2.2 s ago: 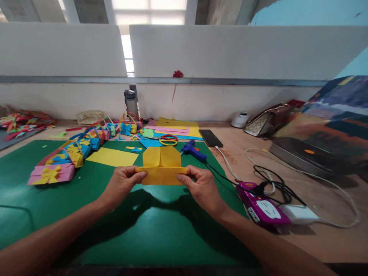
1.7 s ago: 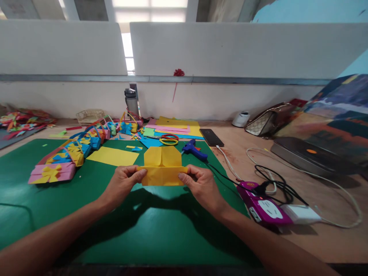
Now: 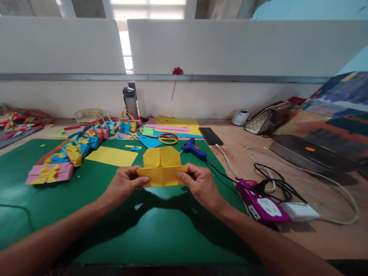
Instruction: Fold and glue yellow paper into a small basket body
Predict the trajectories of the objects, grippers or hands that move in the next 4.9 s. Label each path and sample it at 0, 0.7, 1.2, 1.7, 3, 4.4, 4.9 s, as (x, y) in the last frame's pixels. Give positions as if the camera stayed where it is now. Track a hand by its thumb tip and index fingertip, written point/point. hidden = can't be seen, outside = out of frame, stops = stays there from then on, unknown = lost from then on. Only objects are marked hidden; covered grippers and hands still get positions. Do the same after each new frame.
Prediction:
folded yellow paper basket body: (162, 168) (163, 167) (162, 169) (162, 169) (162, 175) (163, 187) (164, 196)
left hand: (152, 178)/(150, 178) (146, 172)/(145, 173) (147, 171)/(141, 177) (147, 172)/(143, 174) (150, 178)/(144, 176) (156, 186)/(153, 182) (153, 193)/(153, 183)
right hand: (177, 172)/(182, 180) (177, 173)/(181, 179) (177, 175)/(187, 184) (177, 176)/(183, 180) (175, 176)/(181, 178) (173, 187)/(172, 177) (175, 195)/(171, 183)

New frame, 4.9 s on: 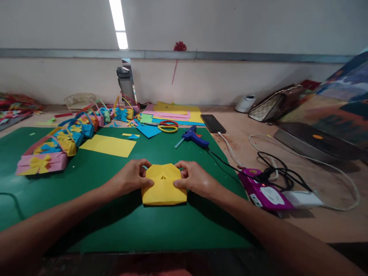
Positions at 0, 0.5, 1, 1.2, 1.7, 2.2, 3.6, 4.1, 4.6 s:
left hand: (154, 182)/(154, 172) (153, 185)/(159, 182) (160, 206)/(165, 187) (160, 203)/(164, 186) (169, 232)/(172, 189) (170, 230)/(170, 190) (167, 219)/(159, 188) stops
right hand: (176, 184)/(172, 173) (177, 188)/(172, 185) (183, 197)/(170, 190) (185, 197)/(168, 188) (173, 181)/(174, 185) (161, 180)/(162, 174) (165, 177)/(165, 176) (165, 176)/(163, 176) (165, 182)/(167, 178)

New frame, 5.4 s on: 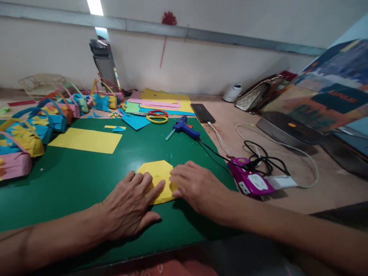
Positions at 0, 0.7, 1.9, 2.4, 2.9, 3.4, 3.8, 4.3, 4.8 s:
folded yellow paper basket body: (158, 180) (157, 181) (160, 183) (159, 184) (159, 187) (160, 187) (160, 189) (159, 191) (159, 191)
left hand: (161, 215)/(164, 184) (156, 243)/(163, 191) (157, 181)/(154, 184) (155, 181)/(152, 161) (155, 183)/(154, 160) (152, 183)/(153, 161) (150, 178)/(145, 183) (148, 173)/(151, 180) (148, 176)/(154, 181)
right hand: (172, 192)/(171, 185) (162, 224)/(162, 189) (167, 178)/(167, 171) (163, 182)/(163, 161) (164, 182)/(165, 163) (168, 185)/(173, 180) (170, 178)/(174, 180) (170, 178)/(172, 183) (170, 183)/(165, 181)

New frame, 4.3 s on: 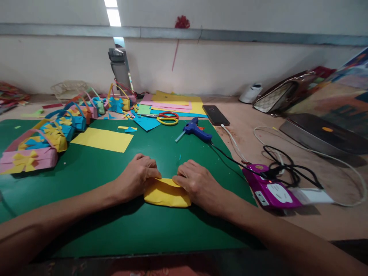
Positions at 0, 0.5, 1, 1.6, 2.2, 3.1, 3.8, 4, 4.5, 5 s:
left hand: (157, 174)/(159, 181) (156, 177)/(162, 183) (149, 176)/(154, 184) (165, 203)/(167, 182) (173, 236)/(175, 198) (181, 250)/(175, 193) (164, 239)/(159, 185) (160, 231)/(157, 185) (172, 231)/(166, 184) (174, 223)/(168, 181)
right hand: (178, 181)/(180, 186) (178, 186)/(173, 183) (178, 189)/(170, 183) (180, 191)/(171, 186) (189, 189)/(182, 185) (188, 197)/(176, 185) (199, 197)/(190, 191) (199, 196)/(190, 190) (184, 194)/(175, 187) (180, 194)/(169, 183)

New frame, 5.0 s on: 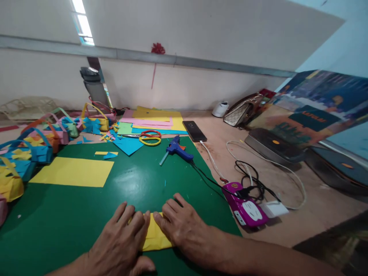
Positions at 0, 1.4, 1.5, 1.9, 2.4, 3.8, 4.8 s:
folded yellow paper basket body: (154, 232) (150, 234) (150, 234) (154, 230) (156, 221) (148, 186) (156, 176)
left hand: (160, 275)/(152, 216) (140, 254)/(140, 225) (140, 256)/(140, 226) (140, 252)/(139, 225) (150, 237)/(152, 219) (141, 179)/(147, 181) (115, 174)/(120, 175)
right hand: (166, 226)/(154, 216) (148, 219)/(136, 216) (146, 218)/(136, 216) (188, 219)/(171, 211) (182, 218)/(171, 212) (165, 194)/(163, 169) (172, 176)/(174, 162)

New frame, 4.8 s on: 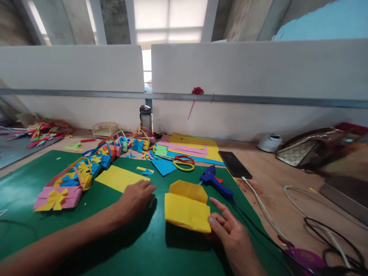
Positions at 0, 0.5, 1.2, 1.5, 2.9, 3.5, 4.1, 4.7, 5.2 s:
folded yellow paper basket body: (187, 207) (174, 185) stops
rectangular yellow paper sheet: (121, 179) (123, 185) (179, 229) (171, 230) (183, 232) (185, 223) (178, 232) (182, 235) (182, 240)
left hand: (150, 192)/(153, 195) (139, 200)/(140, 206) (175, 247)/(173, 253) (169, 253)/(169, 262) (162, 237)/(154, 252) (157, 218)/(163, 226) (153, 228)/(146, 240) (161, 241)/(158, 252) (157, 230)/(165, 226)
right hand: (208, 210)/(208, 196) (198, 211)/(197, 189) (216, 241)/(208, 255) (202, 253)/(196, 261) (203, 244)/(208, 256) (220, 240)/(209, 241) (204, 242)/(212, 262) (205, 243)/(206, 260) (203, 241)/(199, 242)

